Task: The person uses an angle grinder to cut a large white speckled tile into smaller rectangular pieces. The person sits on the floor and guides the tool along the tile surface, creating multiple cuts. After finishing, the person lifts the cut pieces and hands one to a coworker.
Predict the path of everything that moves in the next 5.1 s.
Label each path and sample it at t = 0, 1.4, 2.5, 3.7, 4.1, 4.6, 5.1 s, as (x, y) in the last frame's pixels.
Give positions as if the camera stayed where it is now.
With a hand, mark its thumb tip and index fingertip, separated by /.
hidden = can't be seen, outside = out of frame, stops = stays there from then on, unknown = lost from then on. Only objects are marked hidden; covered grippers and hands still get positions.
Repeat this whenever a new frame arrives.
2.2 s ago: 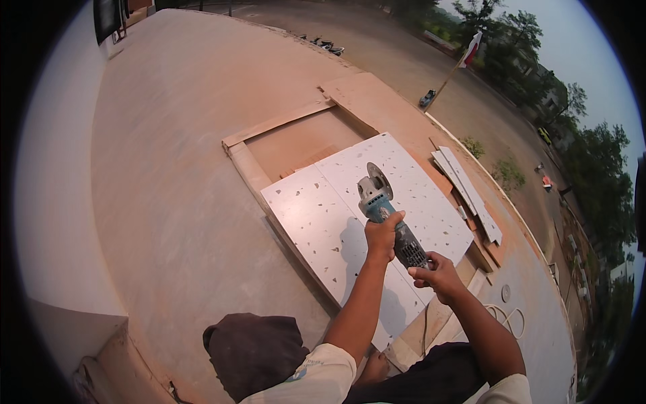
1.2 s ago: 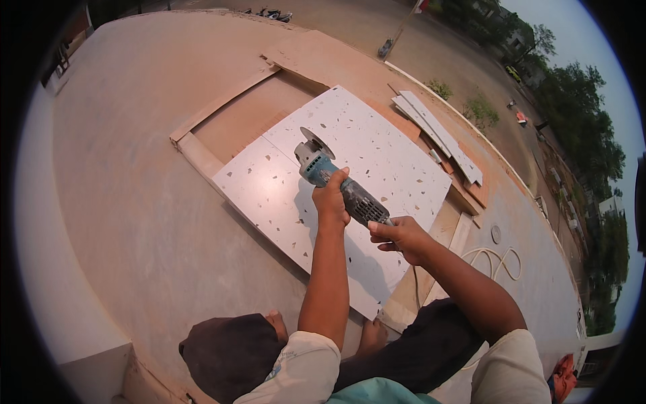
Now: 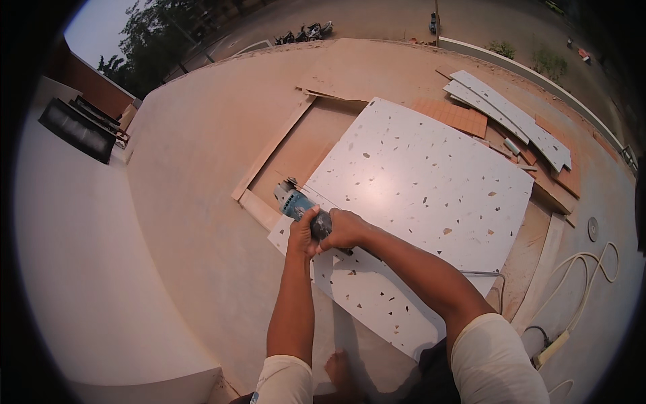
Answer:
right hand: (323, 251)/(336, 225) (317, 239)/(331, 216) unknown

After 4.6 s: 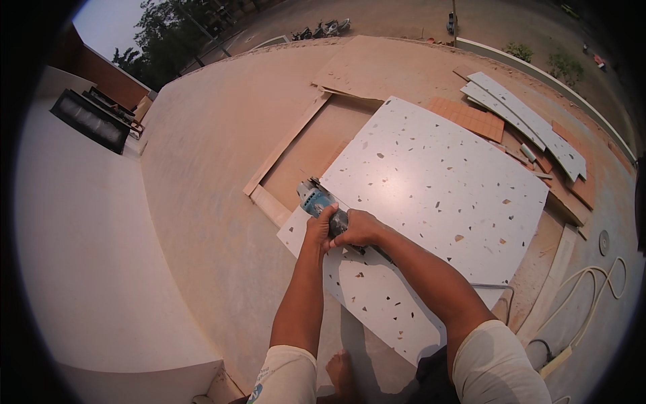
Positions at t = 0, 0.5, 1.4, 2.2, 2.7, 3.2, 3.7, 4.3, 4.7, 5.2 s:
teal angle grinder: (323, 207) (326, 209) (331, 213) (335, 216) (338, 219) (342, 223) (346, 227) (351, 229) (355, 232) (360, 235)
left hand: (335, 204)/(335, 209) (339, 207)/(338, 210) (344, 211)/(343, 216) (349, 214)/(349, 219) (353, 218)/(352, 222) (357, 221)/(356, 226) (361, 224)/(359, 228) (365, 227)/(364, 230) (370, 231)/(369, 234) (374, 235)/(372, 237)
right hand: (336, 247)/(353, 226) (340, 249)/(356, 229) (344, 254)/(362, 233) (350, 258)/(368, 236) unknown

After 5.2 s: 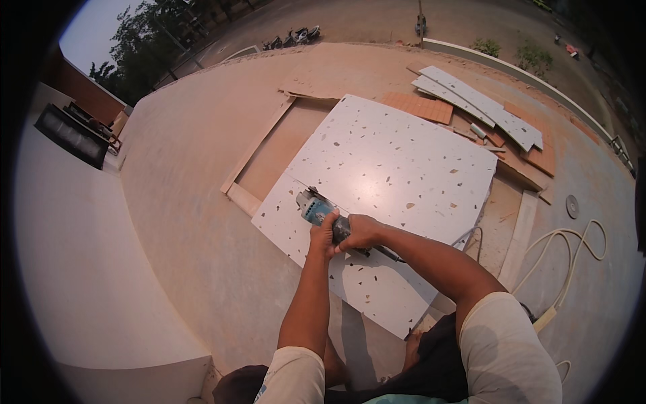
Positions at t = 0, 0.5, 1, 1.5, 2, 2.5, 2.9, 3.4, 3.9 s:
teal angle grinder: (323, 213) (327, 217) (388, 194) (491, 216) (397, 211) (330, 223) (329, 218) stops
left hand: (336, 211)/(335, 215) (340, 214)/(341, 218) (410, 190)/(408, 196) (516, 230)/(503, 229) (418, 214)/(414, 217) (342, 221)/(345, 223) (338, 217)/(341, 218) stops
right hand: (340, 253)/(355, 232) (345, 256)/(359, 234) (406, 247)/(415, 220) (481, 287)/(498, 261) (408, 264)/(423, 236) (351, 262)/(361, 237) (348, 257)/(358, 233) stops

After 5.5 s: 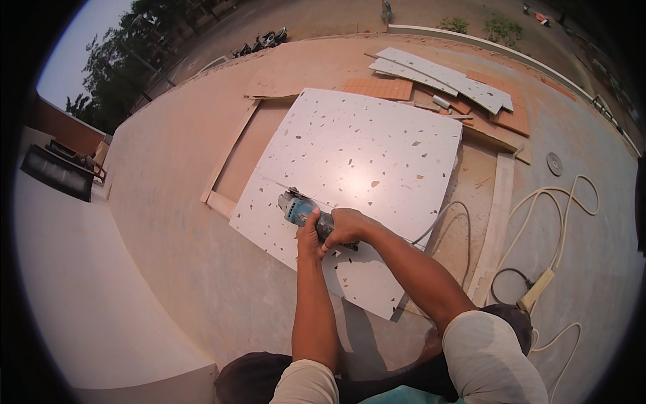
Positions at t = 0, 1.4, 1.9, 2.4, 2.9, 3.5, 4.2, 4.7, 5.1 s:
teal angle grinder: (305, 213) (317, 219) (320, 220) (326, 223) (330, 225) (335, 227) (342, 231) (348, 233) (352, 236)
left hand: (315, 210)/(319, 211) (326, 214)/(331, 217) (329, 216)/(334, 218) (337, 218)/(339, 219) (339, 219)/(342, 222) (345, 222)/(348, 225) (351, 226)/(355, 227) (357, 229)/(361, 230) (361, 231)/(364, 232)
right hand: (329, 251)/(341, 229) (341, 255)/(352, 233) (345, 258)/(356, 234) (350, 261)/(361, 238) (354, 264)/(364, 241) (359, 265)/(369, 244) (367, 271)/(376, 247) (373, 274)/(383, 251) (378, 277)/(386, 252)

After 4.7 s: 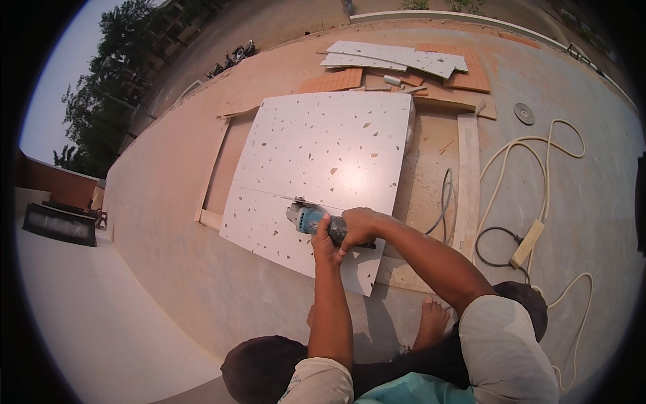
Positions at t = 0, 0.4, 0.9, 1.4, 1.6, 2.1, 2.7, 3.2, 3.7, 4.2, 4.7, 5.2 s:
teal angle grinder: (317, 221) (321, 223) (326, 224) (331, 225) (335, 226) (342, 215) (421, 189) (361, 202) (333, 229) stops
left hand: (325, 216)/(330, 217) (329, 217)/(334, 218) (334, 218)/(340, 219) (341, 220)/(345, 220) (344, 220)/(348, 220) (356, 207)/(360, 210) (441, 188)/(440, 190) (380, 197)/(379, 197) (345, 226)/(348, 225) stops
right hand: (346, 255)/(355, 232) (351, 257)/(358, 233) (356, 258)/(364, 234) (363, 259)/(370, 235) (367, 260)/(374, 235) (378, 252)/(383, 222) (441, 251)/(451, 217) (389, 248)/(396, 217) (364, 266)/(371, 235) stops

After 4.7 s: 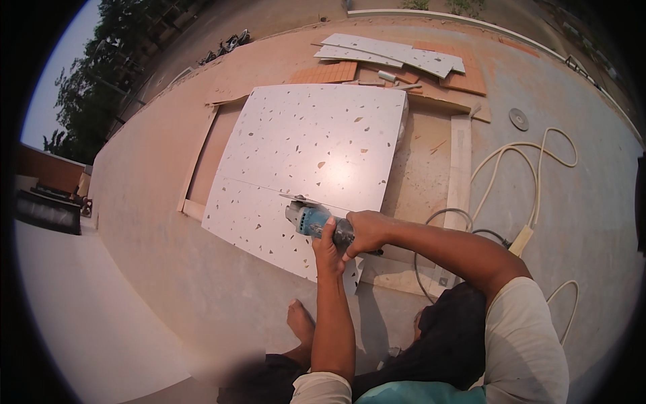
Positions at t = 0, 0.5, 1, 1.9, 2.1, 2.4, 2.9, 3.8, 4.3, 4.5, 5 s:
teal angle grinder: (318, 222) (319, 222) (322, 222) (328, 224) (329, 225) (331, 226) (337, 227) (345, 230) (350, 231) stops
left hand: (329, 220)/(335, 219) (328, 220)/(334, 219) (330, 219)/(337, 219) (336, 221)/(343, 221) (340, 221)/(343, 220) (340, 221)/(346, 222) (348, 223)/(352, 222) (358, 225)/(361, 224) (363, 226)/(365, 226) stops
right hand: (349, 260)/(356, 228) (349, 260)/(357, 229) (351, 261)/(360, 232) (358, 264)/(365, 233) (360, 263)/(368, 234) (364, 265)/(371, 237) (369, 267)/(376, 239) (379, 268)/(384, 240) (383, 270)/(387, 239) (386, 271)/(389, 239) (389, 272)/(391, 241)

